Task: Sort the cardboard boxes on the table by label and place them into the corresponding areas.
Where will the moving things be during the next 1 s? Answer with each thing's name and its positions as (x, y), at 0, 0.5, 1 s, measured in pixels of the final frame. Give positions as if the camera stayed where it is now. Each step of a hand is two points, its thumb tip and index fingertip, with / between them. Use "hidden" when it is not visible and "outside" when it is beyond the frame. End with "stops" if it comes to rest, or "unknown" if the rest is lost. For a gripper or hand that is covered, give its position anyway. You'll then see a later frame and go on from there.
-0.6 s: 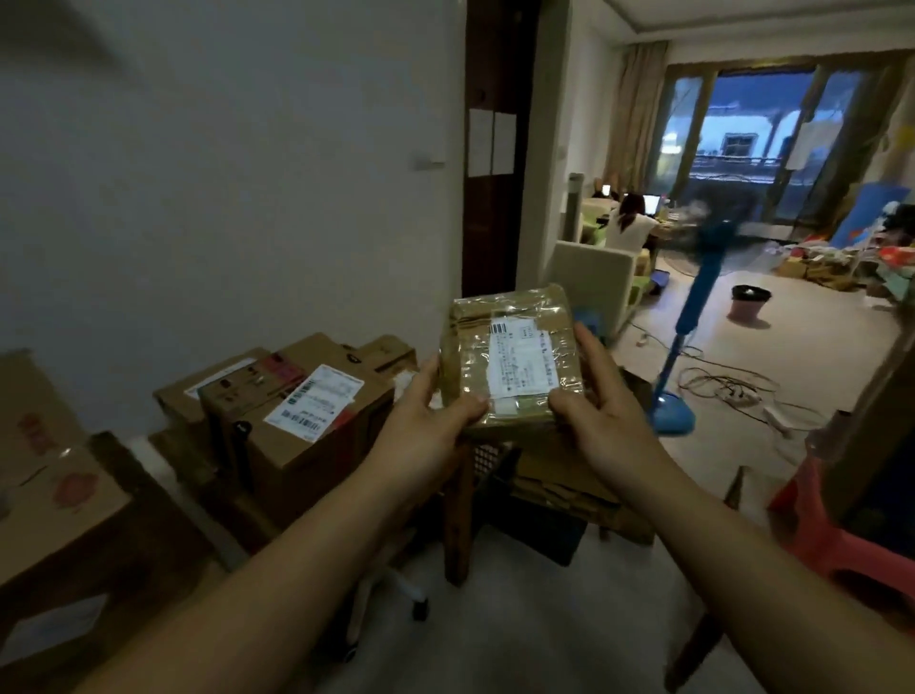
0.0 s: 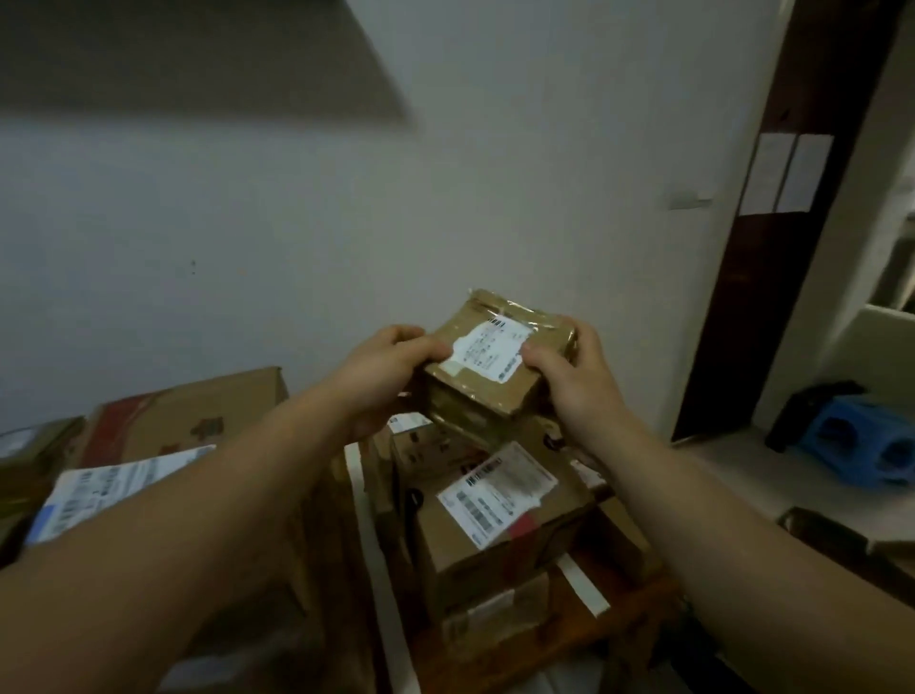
small taped cardboard box with white label: (493, 361) (427, 325) (429, 375)
left hand: (450, 346)/(435, 336) (384, 307)/(370, 300) (412, 381)/(401, 361)
right hand: (522, 342)/(550, 310) (444, 325)/(459, 288) (447, 383)/(440, 350)

